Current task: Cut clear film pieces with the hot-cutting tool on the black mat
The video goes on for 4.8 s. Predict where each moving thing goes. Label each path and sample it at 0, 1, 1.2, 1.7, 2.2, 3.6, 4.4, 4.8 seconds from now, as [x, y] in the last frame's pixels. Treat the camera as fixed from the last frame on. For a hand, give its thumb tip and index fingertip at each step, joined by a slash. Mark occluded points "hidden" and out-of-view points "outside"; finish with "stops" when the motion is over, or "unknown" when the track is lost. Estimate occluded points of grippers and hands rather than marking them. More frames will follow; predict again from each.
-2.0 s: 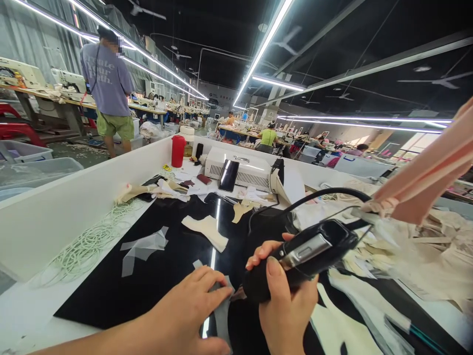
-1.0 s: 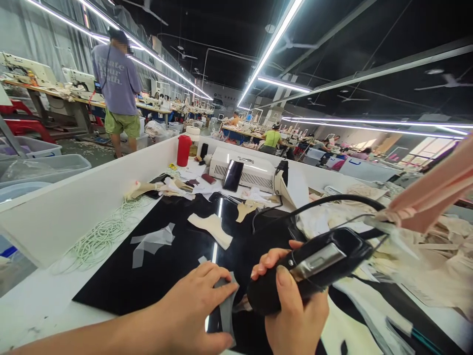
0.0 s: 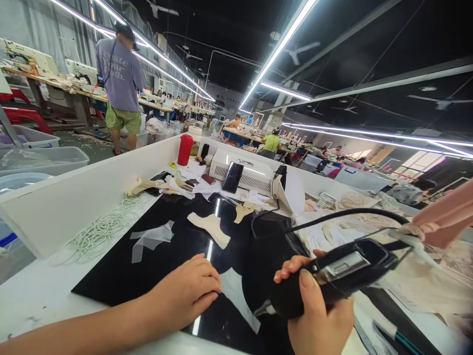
black hot-cutting tool: [331, 277] [303, 264] [307, 274] [303, 279] [298, 293] [327, 267] [401, 268] [401, 268]
clear film piece: [233, 289] [230, 296] [231, 297] [232, 299] [230, 302] [228, 304] [223, 299] [212, 299]
left hand: [214, 298]/[223, 302] [217, 313]/[224, 318] [214, 333]/[229, 315] [214, 339]/[232, 315] [212, 339]/[230, 316] [217, 349]/[239, 317] [212, 292]/[215, 296] [209, 287]/[208, 289]
right hand: [298, 262]/[315, 256] [280, 255]/[294, 248] [281, 263]/[295, 252] [280, 269]/[291, 258] [283, 280]/[290, 263] [299, 255]/[316, 252] [268, 280]/[268, 268] [225, 284]/[221, 281]

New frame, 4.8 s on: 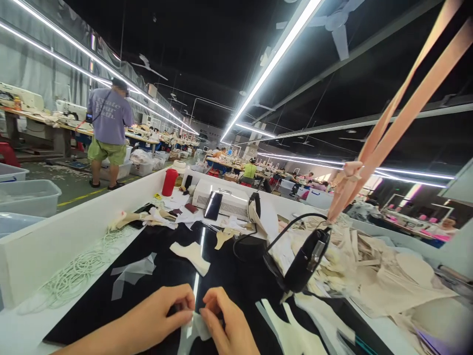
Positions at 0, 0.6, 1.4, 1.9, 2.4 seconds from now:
clear film piece: [194, 330] [194, 261] [193, 255] hidden hidden
left hand: [191, 316]/[189, 320] [192, 258]/[193, 248] [196, 249]/[197, 242] [208, 274]/[214, 276] [241, 348]/outside
right hand: [206, 313]/[202, 309] [203, 265]/[201, 273] [201, 260]/[197, 260] unknown

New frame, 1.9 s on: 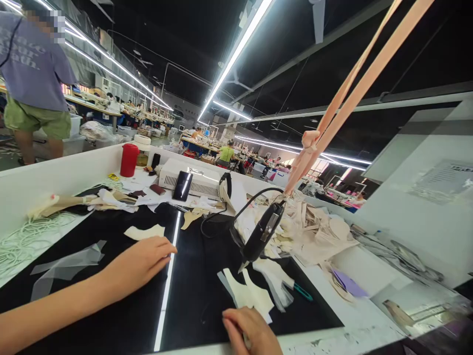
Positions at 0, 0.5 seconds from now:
left hand: [168, 256]/[176, 257] [199, 316]/[207, 327]

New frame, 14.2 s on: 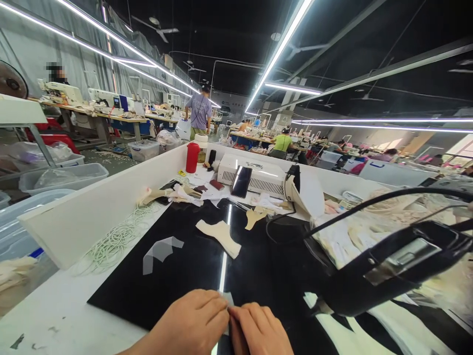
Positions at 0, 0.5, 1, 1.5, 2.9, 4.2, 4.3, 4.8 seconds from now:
black hot-cutting tool: [381, 268] [381, 268] [381, 268] [374, 264] [263, 237] [279, 243] [295, 247] hidden
clear film piece: [228, 301] [228, 301] [237, 324] [239, 333] [234, 324] [237, 331] [240, 335] [239, 338]
left hand: [223, 316]/[228, 319] [225, 318]/[228, 320] [236, 334]/[226, 322] [232, 335]/[230, 335] [229, 326]/[226, 330] [232, 337]/[228, 328] [234, 346]/[230, 328] [236, 352]/[234, 333]

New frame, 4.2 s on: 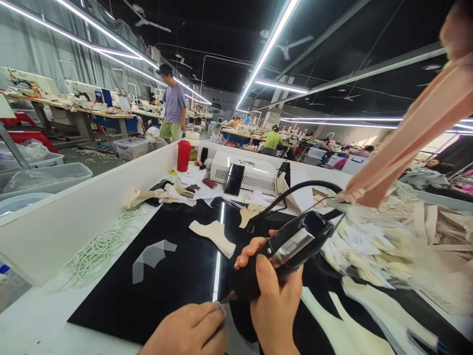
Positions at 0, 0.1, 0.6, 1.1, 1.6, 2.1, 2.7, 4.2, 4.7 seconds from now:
black hot-cutting tool: [282, 254] [300, 259] [381, 330] [380, 334] [380, 335] [381, 333] [380, 327] [263, 292] [235, 280]
clear film piece: [234, 333] [237, 338] [237, 341] [238, 340] [248, 351] [223, 308] [223, 308] [189, 336] [190, 333]
left hand: [229, 341]/[225, 331] [232, 350]/[227, 331] outside/[231, 335] [234, 351]/[233, 331] outside/[248, 338] [253, 351]/outside outside [172, 341]/[180, 335] [174, 342]/[182, 329]
right hand: [260, 250]/[273, 239] [273, 254]/[285, 242] [341, 318]/[334, 285] [332, 318]/[331, 290] [330, 316]/[330, 288] [334, 315]/[333, 287] [330, 305]/[334, 283] [232, 280]/[246, 262] [215, 269]/[231, 254]

